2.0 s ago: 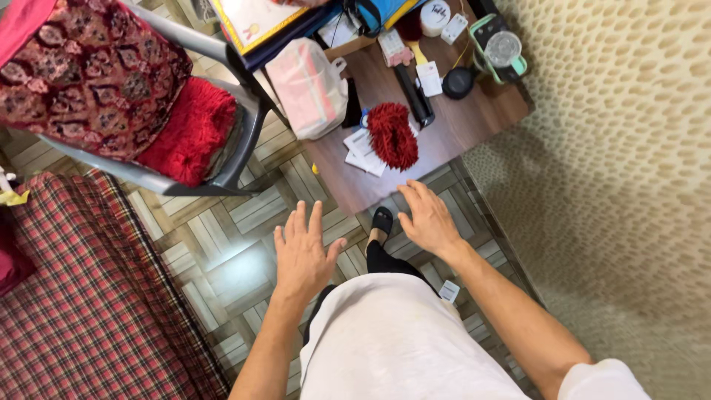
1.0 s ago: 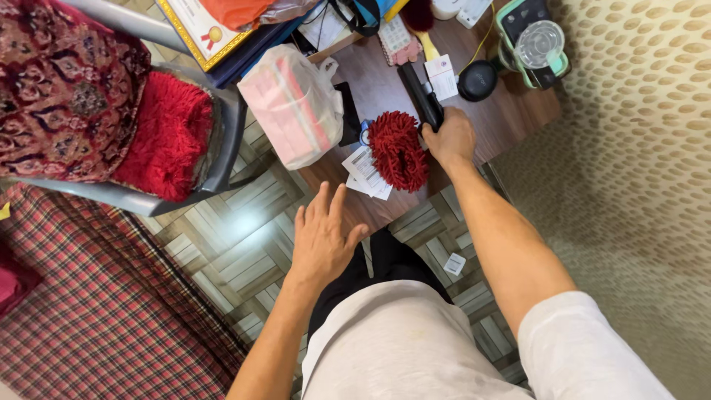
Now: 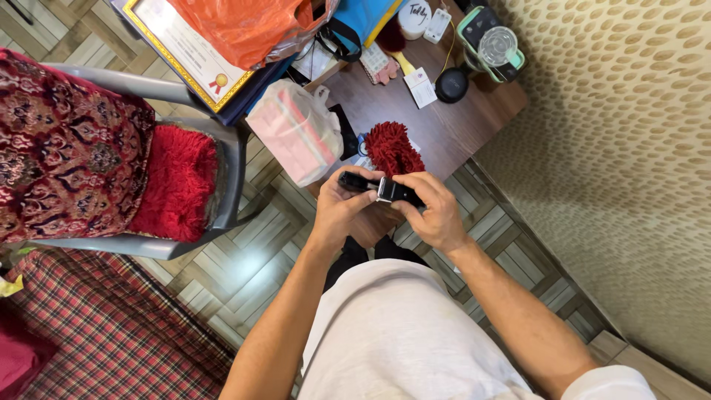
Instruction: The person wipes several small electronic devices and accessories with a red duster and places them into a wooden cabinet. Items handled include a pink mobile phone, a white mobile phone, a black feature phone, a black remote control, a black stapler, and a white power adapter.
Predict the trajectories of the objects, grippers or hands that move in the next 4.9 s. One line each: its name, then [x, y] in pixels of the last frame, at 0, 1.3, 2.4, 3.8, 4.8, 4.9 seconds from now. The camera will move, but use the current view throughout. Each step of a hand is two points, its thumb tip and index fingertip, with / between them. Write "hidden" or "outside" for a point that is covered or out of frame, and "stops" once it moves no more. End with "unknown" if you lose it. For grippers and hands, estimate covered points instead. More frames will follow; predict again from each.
black stapler-like device: [381, 188] [363, 191] [364, 212] [372, 173] [375, 160] [372, 157]
red fluffy duster: [393, 150] [393, 150] [393, 150] [384, 136] [376, 129] [393, 124]
left hand: [375, 193]/[370, 176] [347, 184]/[343, 177] [359, 201]/[371, 215] [357, 159]/[375, 169] [374, 171]/[367, 160] [368, 169]/[361, 158]
right hand: [394, 205]/[396, 178] [397, 195]/[393, 180] [393, 201]/[382, 178] [392, 137]/[389, 121] [390, 125]/[388, 115] [402, 104]/[403, 96]

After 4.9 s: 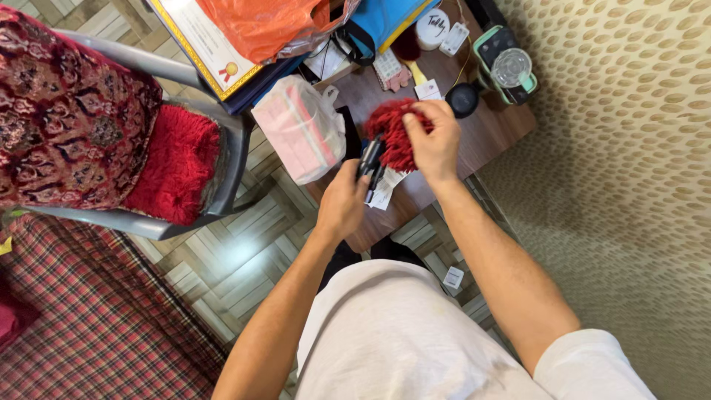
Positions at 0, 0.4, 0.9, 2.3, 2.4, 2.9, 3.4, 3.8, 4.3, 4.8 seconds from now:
black stapler-like device: [371, 164] [344, 156] [345, 144] [345, 131] [355, 132] [356, 129] [345, 131] [370, 143] [447, 184] [499, 322]
red fluffy duster: [396, 133] [397, 159] [383, 183] [376, 157] [378, 156] [378, 132] [380, 177] [378, 166] [368, 136] [368, 136]
left hand: [365, 176]/[360, 165] [350, 154]/[345, 142] [366, 156]/[344, 154] [359, 126]/[348, 115] [364, 126]/[354, 117] [364, 120]/[356, 107] [314, 100]/[324, 98] [347, 115]/[349, 113] [423, 148]/[451, 150] [515, 289]/[517, 290]
right hand: [406, 116]/[408, 108] [402, 175]/[404, 164] [366, 194]/[380, 174] [379, 158]/[382, 142] [378, 151]/[382, 137] [386, 155]/[385, 146] [396, 164]/[394, 152] [414, 162]/[411, 143] [465, 220]/[456, 200] [496, 361]/[486, 333]

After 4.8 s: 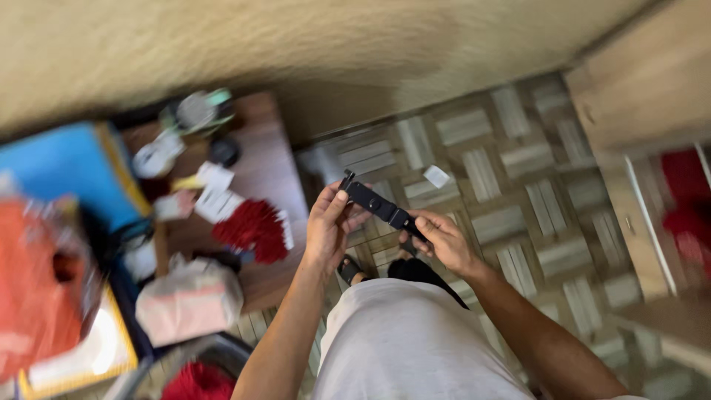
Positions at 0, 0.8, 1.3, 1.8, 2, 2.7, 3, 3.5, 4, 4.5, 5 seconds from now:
black stapler-like device: [380, 207] [709, 271] outside outside outside outside outside outside outside outside outside
left hand: [342, 190]/[349, 185] [670, 233]/[666, 228] outside outside outside outside outside outside outside outside outside
right hand: [420, 219]/[400, 215] [699, 298]/outside outside outside outside outside outside outside/[710, 201] outside outside outside

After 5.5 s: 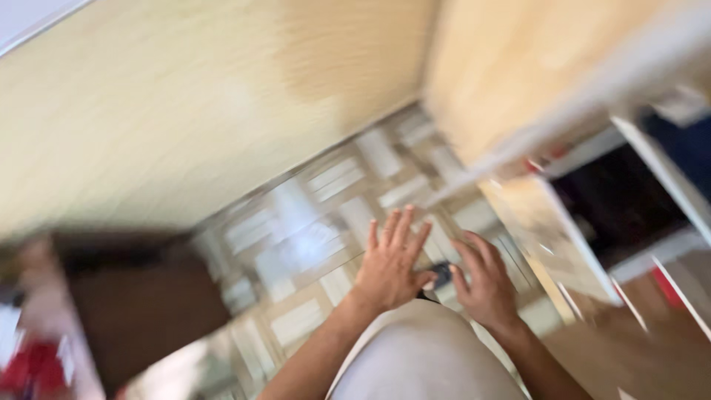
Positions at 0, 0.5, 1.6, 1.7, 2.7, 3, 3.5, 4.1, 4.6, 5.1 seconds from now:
left hand: [435, 277]/[425, 222] [219, 371]/[170, 348] outside outside outside outside outside outside outside outside
right hand: [454, 267]/[456, 240] [235, 342]/[211, 323] [8, 382]/outside outside outside outside outside outside outside outside

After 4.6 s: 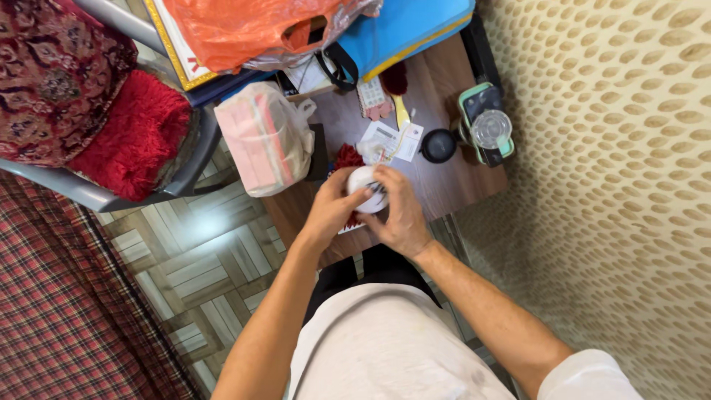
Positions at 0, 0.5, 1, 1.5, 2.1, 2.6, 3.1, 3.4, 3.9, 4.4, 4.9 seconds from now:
red fluffy duster: [349, 161] [349, 161] [353, 181] [357, 185] [339, 184] [328, 179] [351, 182] [390, 174] [386, 195] stops
round white device with wired battery box: [368, 189] [339, 218] [329, 213] [326, 202] [334, 198] [334, 198] [318, 199] [306, 204] [306, 211] [297, 215] [302, 204]
left hand: [369, 192]/[365, 172] [338, 218]/[337, 199] [322, 213]/[323, 199] [332, 210]/[316, 188] [327, 194]/[325, 175] [318, 195]/[320, 176] [314, 206]/[305, 177] [296, 213]/[297, 176] [294, 222]/[299, 181] [287, 212]/[286, 192] [300, 199]/[291, 180]
right hand: [362, 210]/[380, 171] [387, 170]/[382, 134] [380, 197]/[376, 185] [371, 198]/[374, 183] [356, 196]/[347, 176] [357, 186]/[346, 170] [383, 184]/[372, 167] [427, 161]/[430, 149] [348, 177]/[331, 142] [329, 166]/[333, 142] [339, 196]/[328, 170]

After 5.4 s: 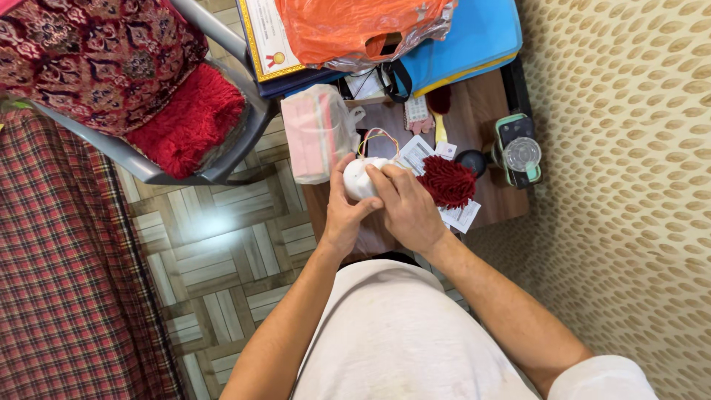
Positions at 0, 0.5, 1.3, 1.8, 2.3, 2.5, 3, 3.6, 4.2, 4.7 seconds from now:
round white device with wired battery box: [366, 179] [372, 189] [364, 192] [374, 197] [376, 200] [370, 200] [357, 196] [374, 196] [360, 189] [361, 192]
left hand: [381, 201]/[353, 157] [381, 210]/[364, 165] [370, 212]/[357, 169] [380, 221]/[372, 171] [381, 224]/[376, 175] [376, 223]/[367, 175] [354, 203]/[352, 173] [370, 196]/[367, 177] [352, 187]/[363, 170] [364, 193]/[349, 173]
right hand: [383, 198]/[369, 167] [403, 159]/[411, 133] [409, 180]/[407, 176] [414, 166]/[418, 168] [417, 155]/[415, 161] [430, 155]/[433, 166] [418, 182]/[425, 158] [387, 207]/[393, 173] [383, 228]/[376, 223] [405, 205]/[400, 199]

